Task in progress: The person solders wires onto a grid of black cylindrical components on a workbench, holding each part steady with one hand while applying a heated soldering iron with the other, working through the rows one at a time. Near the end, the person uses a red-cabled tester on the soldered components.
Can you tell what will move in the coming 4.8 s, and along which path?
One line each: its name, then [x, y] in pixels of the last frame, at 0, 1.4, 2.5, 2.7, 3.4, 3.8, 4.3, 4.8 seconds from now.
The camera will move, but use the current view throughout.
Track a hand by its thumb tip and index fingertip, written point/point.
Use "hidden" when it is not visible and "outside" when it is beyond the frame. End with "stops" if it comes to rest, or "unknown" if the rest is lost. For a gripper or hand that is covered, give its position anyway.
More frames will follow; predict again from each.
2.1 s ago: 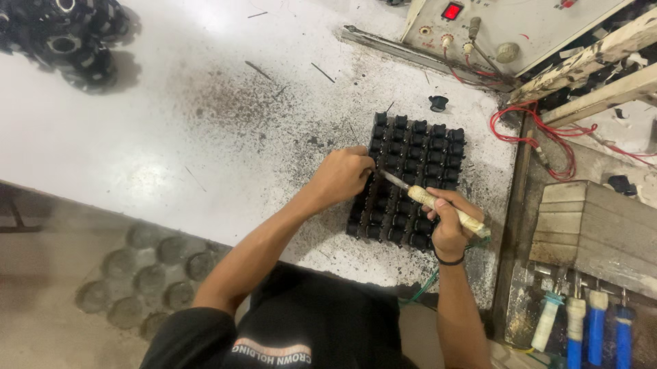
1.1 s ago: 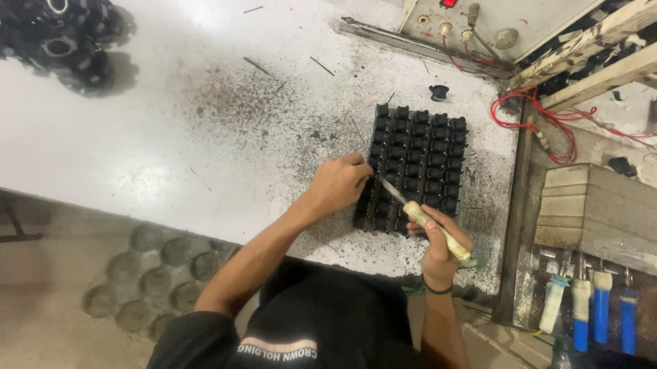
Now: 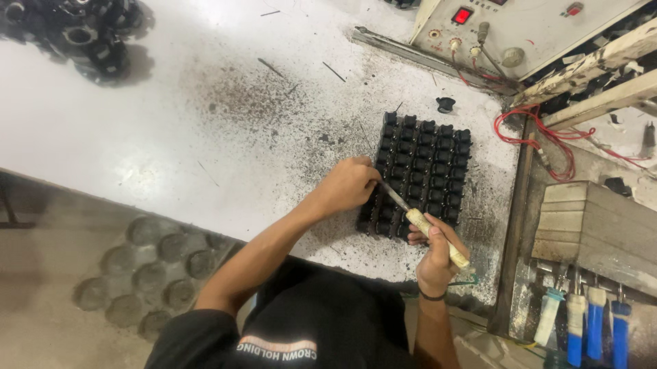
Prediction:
soldering iron with cream handle: [424, 225] [421, 225] [414, 245] [415, 246] [412, 245] [412, 246] [427, 245] [412, 261]
left hand: [372, 183]/[378, 180] [370, 182]/[374, 180] [364, 196]/[369, 192] [366, 197]/[367, 195] [365, 196]/[371, 193] [365, 196]/[369, 191] [368, 194]/[371, 189] [361, 206]/[362, 203]
right hand: [437, 228]/[427, 213] [431, 230]/[426, 213] [422, 250]/[417, 233] [424, 250]/[418, 232] [419, 251]/[416, 234] [419, 251]/[415, 234] [438, 252]/[433, 233] [419, 266]/[415, 246]

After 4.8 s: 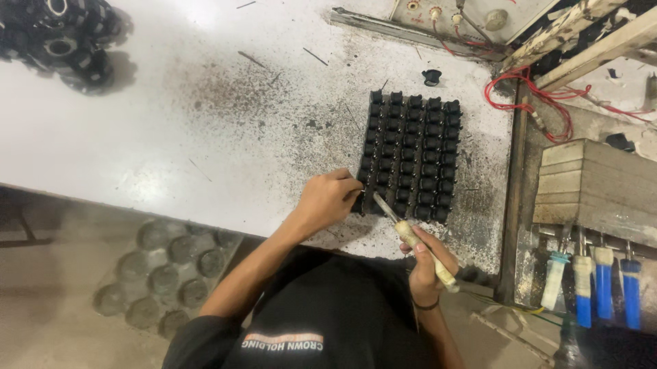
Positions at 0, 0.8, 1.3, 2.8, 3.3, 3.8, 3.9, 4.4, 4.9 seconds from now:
soldering iron with cream handle: [414, 240] [413, 237] [412, 237] [413, 257] [413, 257] [412, 256] [413, 256] [407, 258] [412, 256]
left hand: [357, 190]/[359, 187] [356, 193]/[364, 189] [357, 193]/[364, 188] [350, 211]/[357, 202] [357, 210]/[359, 205] [357, 217]/[363, 207] [354, 214]/[364, 206] stops
right hand: [421, 244]/[416, 225] [424, 244]/[417, 226] [419, 243]/[413, 225] [424, 262]/[417, 243] [422, 264]/[416, 243] [423, 264]/[417, 245] [424, 262]/[417, 243] [414, 266]/[410, 246] [422, 264]/[417, 245]

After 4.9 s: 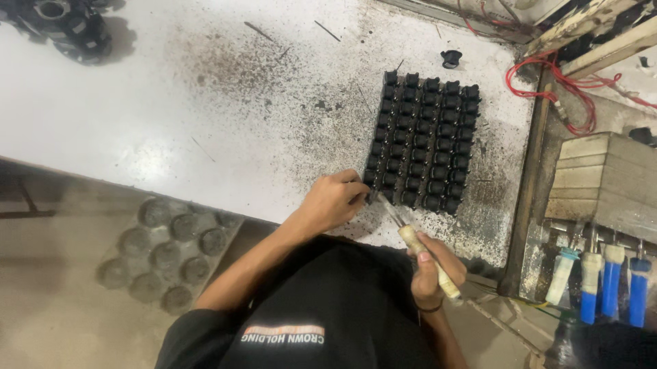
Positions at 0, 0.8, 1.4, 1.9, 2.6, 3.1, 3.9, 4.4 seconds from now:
soldering iron with cream handle: [417, 245] [430, 242] [440, 248] [438, 243] [439, 241] [437, 243] [437, 245] [433, 247]
left hand: [362, 198]/[366, 193] [366, 190]/[366, 185] [380, 200]/[385, 190] [382, 203]/[381, 200] stops
right hand: [427, 253]/[422, 234] [445, 253]/[440, 233] [443, 248]/[442, 235] [444, 242]/[439, 231] [446, 240]/[441, 230] [442, 244]/[439, 233] [442, 245]/[439, 236] [434, 247]/[435, 237]

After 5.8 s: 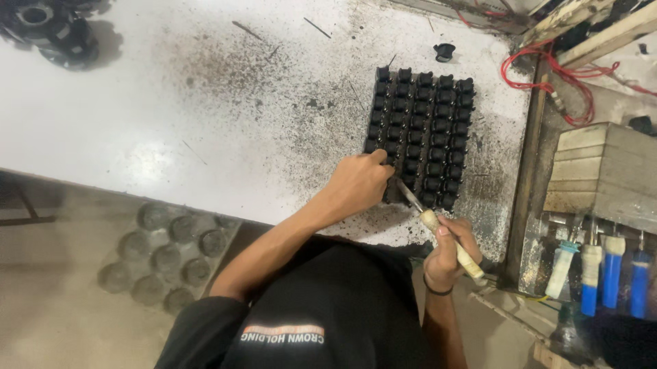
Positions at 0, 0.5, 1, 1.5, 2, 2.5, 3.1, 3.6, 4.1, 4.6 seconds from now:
soldering iron with cream handle: [438, 229] [436, 228] [436, 228] [437, 229] [437, 228] [431, 231] [438, 215] [437, 213] [436, 210] [440, 209]
left hand: [381, 180]/[382, 179] [382, 183]/[379, 183] [382, 179]/[380, 181] [381, 180]/[382, 176] [381, 179]/[382, 177] [381, 179]/[384, 173] [378, 160]/[390, 155] [386, 165]/[386, 164] stops
right hand: [443, 230]/[442, 219] [443, 228]/[440, 221] [440, 228]/[438, 218] [442, 229]/[440, 221] [444, 229]/[442, 219] [430, 228]/[430, 222] [438, 215]/[440, 205] [437, 215]/[439, 203] [438, 212]/[440, 202] [443, 208]/[441, 202]

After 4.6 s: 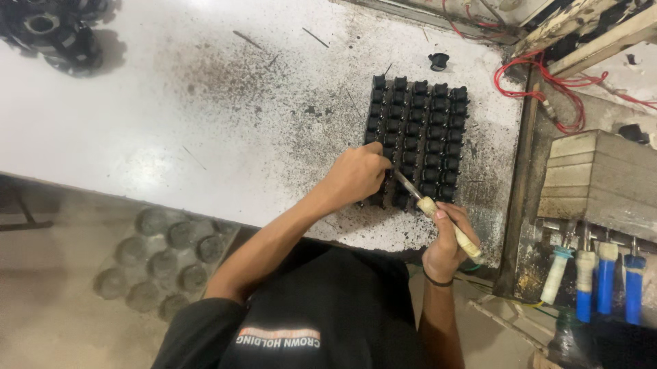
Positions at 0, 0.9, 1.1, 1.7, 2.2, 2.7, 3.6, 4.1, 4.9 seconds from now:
soldering iron with cream handle: [436, 214] [434, 217] [434, 217] [435, 219] [454, 207] [434, 201] stops
left hand: [378, 172]/[386, 168] [382, 172]/[385, 171] [383, 171]/[385, 169] [383, 171]/[382, 169] [394, 146]/[402, 141] [374, 158]/[379, 154] [381, 157]/[379, 157] [380, 156]/[380, 156] [381, 155]/[383, 153]
right hand: [440, 214]/[438, 207] [436, 215]/[437, 207] [435, 217]/[436, 207] [435, 219]/[436, 210] [455, 206]/[460, 198] [432, 202]/[439, 194] stops

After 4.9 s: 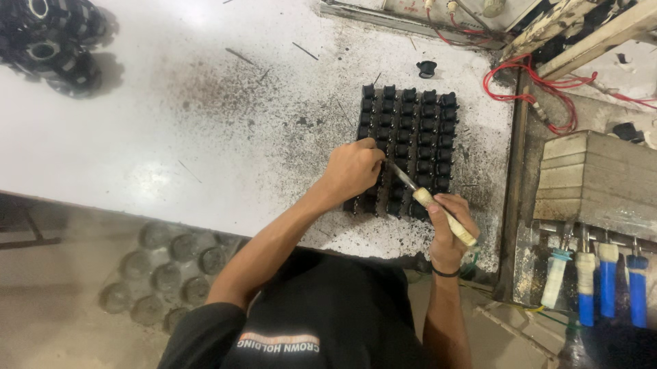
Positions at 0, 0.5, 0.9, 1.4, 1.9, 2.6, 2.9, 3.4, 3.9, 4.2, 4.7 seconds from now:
soldering iron with cream handle: [430, 203] [430, 203] [444, 192] [436, 191] [435, 189] [438, 187] [437, 187] [437, 188] [446, 171] [442, 171] [440, 170]
left hand: [376, 162]/[379, 161] [381, 161]/[379, 158] [393, 128]/[405, 115] [377, 150]/[379, 150] [380, 151]/[381, 149] [380, 149]/[383, 149] [383, 148]/[383, 148] [386, 149]/[384, 146] [392, 106]/[401, 92] [378, 135]/[381, 135] [381, 133]/[384, 131]
right hand: [432, 205]/[436, 199] [433, 206]/[438, 199] [446, 195]/[450, 186] [436, 192]/[441, 184] [438, 189]/[439, 182] [442, 189]/[443, 183] [442, 189]/[444, 183] [439, 190]/[443, 181] [450, 171]/[452, 164] [445, 171]/[447, 165] [442, 172]/[444, 165]

